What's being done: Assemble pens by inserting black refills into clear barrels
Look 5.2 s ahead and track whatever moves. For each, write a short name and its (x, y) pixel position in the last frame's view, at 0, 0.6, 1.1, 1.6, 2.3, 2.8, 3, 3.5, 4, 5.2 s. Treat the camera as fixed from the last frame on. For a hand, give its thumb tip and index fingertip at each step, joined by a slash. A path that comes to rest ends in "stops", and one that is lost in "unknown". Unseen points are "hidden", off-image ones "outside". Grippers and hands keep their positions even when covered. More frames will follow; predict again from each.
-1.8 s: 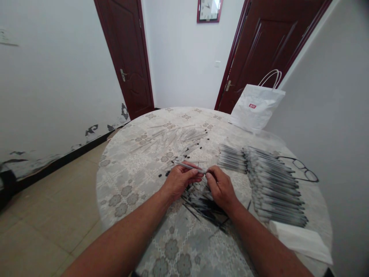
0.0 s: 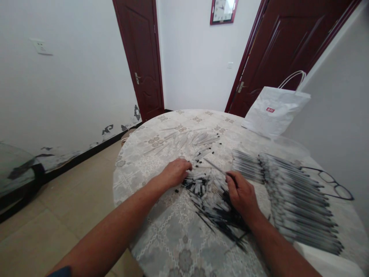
clear pen with black refill: (217, 168) (216, 167) (215, 169) (213, 170) (211, 172) (212, 178) (217, 176) (244, 176) (244, 176) hidden
small black end plug: hidden (191, 170) (191, 158) (197, 160) (196, 163) hidden hidden hidden hidden hidden
left hand: (186, 174)/(191, 172) (190, 177)/(191, 175) (191, 159)/(192, 164) (198, 160)/(197, 163) (198, 161)/(198, 164) (204, 171)/(204, 173) (199, 170)/(201, 170) (178, 164)/(180, 161) (181, 169)/(182, 166) (204, 157)/(204, 158)
right hand: (228, 179)/(226, 175) (229, 179)/(227, 174) (229, 180)/(227, 175) (228, 182)/(224, 178) (225, 180)/(222, 180) (217, 184)/(214, 181) (226, 181)/(224, 180) (250, 180)/(250, 182) (248, 179)/(250, 182) (227, 193)/(232, 194)

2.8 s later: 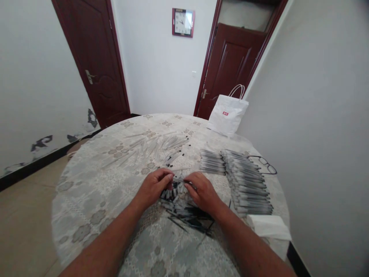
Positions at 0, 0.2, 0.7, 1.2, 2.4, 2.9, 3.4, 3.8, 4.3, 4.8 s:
clear pen with black refill: (181, 181) (186, 178) (211, 173) (211, 173) hidden hidden hidden hidden hidden hidden
clear pen barrel: hidden hidden hidden hidden (170, 160) (167, 172) (171, 171) (167, 172) (169, 171) (180, 178)
black pen refill: hidden hidden hidden hidden hidden (194, 186) (198, 177) (197, 177) (189, 176) hidden
left hand: (173, 176)/(173, 178) (168, 175)/(170, 176) (146, 173)/(149, 170) (151, 178)/(152, 175) (173, 162)/(173, 162) (172, 172)/(168, 172) (174, 175)/(171, 172) (175, 175)/(173, 173) (177, 174)/(173, 173) (184, 180)/(183, 180)
right hand: (186, 186)/(184, 183) (195, 180)/(193, 180) (215, 176)/(215, 177) (213, 175)/(216, 177) (197, 192)/(201, 191) (197, 189)/(199, 191) (199, 176)/(200, 176) (198, 179)/(200, 178) (203, 175)/(198, 171) unknown

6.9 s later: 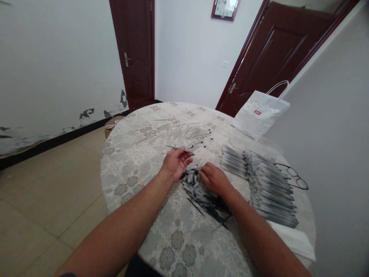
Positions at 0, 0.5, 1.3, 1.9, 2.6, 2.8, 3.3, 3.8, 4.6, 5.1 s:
clear pen barrel: (179, 148) (179, 149) (183, 150) (193, 155) (194, 157) (195, 157) stops
grey pen grip tip: hidden hidden (196, 174) (210, 164) (209, 163) (209, 164) stops
left hand: (185, 148)/(183, 150) (187, 150)/(184, 151) (189, 151)/(186, 152) (201, 158)/(198, 157) (204, 162)/(201, 160) (204, 161)/(202, 160) (205, 163)/(203, 161) stops
right hand: (200, 173)/(201, 176) (198, 174)/(197, 171) (198, 178)/(198, 179) (211, 166)/(212, 163) (210, 167)/(210, 165) (210, 167)/(211, 166) (213, 165)/(210, 171) (212, 168)/(209, 174) (211, 170)/(210, 170) (211, 170)/(210, 171)

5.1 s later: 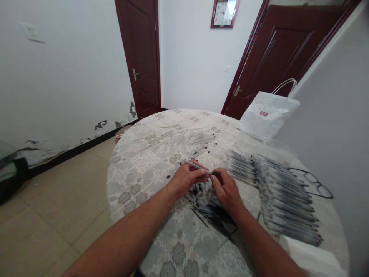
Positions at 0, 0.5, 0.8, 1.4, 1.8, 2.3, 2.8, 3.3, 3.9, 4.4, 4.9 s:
clear pen barrel: (197, 166) (199, 166) (198, 168) (199, 169) (208, 167) (208, 168) (205, 169) (200, 167) (199, 169) (198, 170) (206, 175)
small black end plug: hidden hidden hidden hidden hidden (173, 167) (172, 165) (184, 158) (185, 162) (186, 164) hidden
left hand: (207, 172)/(204, 170) (207, 172)/(204, 170) (208, 173)/(204, 171) (207, 178)/(205, 178) (167, 180)/(169, 177) (172, 171)/(174, 168) (173, 167)/(173, 165) (185, 159)/(184, 164) (186, 161)/(186, 166) (187, 162)/(188, 164) (198, 171)/(198, 169)

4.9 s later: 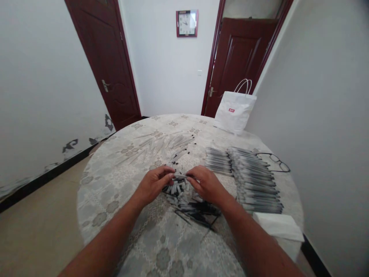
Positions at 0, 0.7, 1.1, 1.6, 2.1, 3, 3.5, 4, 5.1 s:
clear pen barrel: (182, 177) (213, 170) (215, 170) hidden hidden hidden hidden hidden hidden
black pen refill: hidden hidden hidden hidden hidden hidden hidden (206, 185) (190, 176)
left hand: (172, 174)/(174, 172) (153, 168)/(153, 167) (155, 171)/(156, 169) (156, 172)/(159, 169) (155, 171)/(158, 169) (177, 159)/(176, 159) (175, 158)/(174, 157) (174, 165)/(175, 163) (175, 166)/(173, 167)
right hand: (188, 179)/(186, 178) (216, 174)/(215, 175) (219, 174)/(218, 174) (196, 176)/(190, 170) (197, 179)/(191, 172) (211, 177)/(210, 176) (217, 175)/(215, 175) (211, 189)/(209, 189) (194, 179)/(194, 180)

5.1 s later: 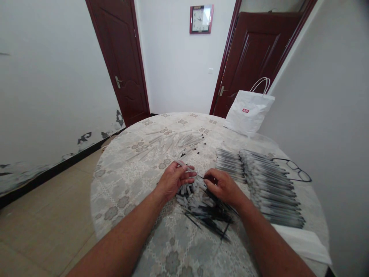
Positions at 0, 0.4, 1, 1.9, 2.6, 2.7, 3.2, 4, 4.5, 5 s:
clear pen barrel: (184, 166) (184, 167) (196, 178) (168, 158) (170, 159) (171, 159) (173, 160) (175, 163) stops
left hand: (188, 166)/(185, 167) (190, 168)/(186, 167) (203, 183)/(199, 180) (171, 158)/(171, 159) (174, 160)/(174, 160) (174, 160)/(175, 160) (177, 161)/(176, 161) (181, 164)/(179, 163) stops
right hand: (207, 181)/(206, 182) (205, 180)/(205, 181) (210, 171)/(206, 177) (194, 187)/(192, 187) (193, 189)/(192, 188) (193, 189)/(193, 188) (192, 187)/(191, 185) (199, 177)/(199, 178) (199, 189)/(196, 189) (196, 192)/(196, 192)

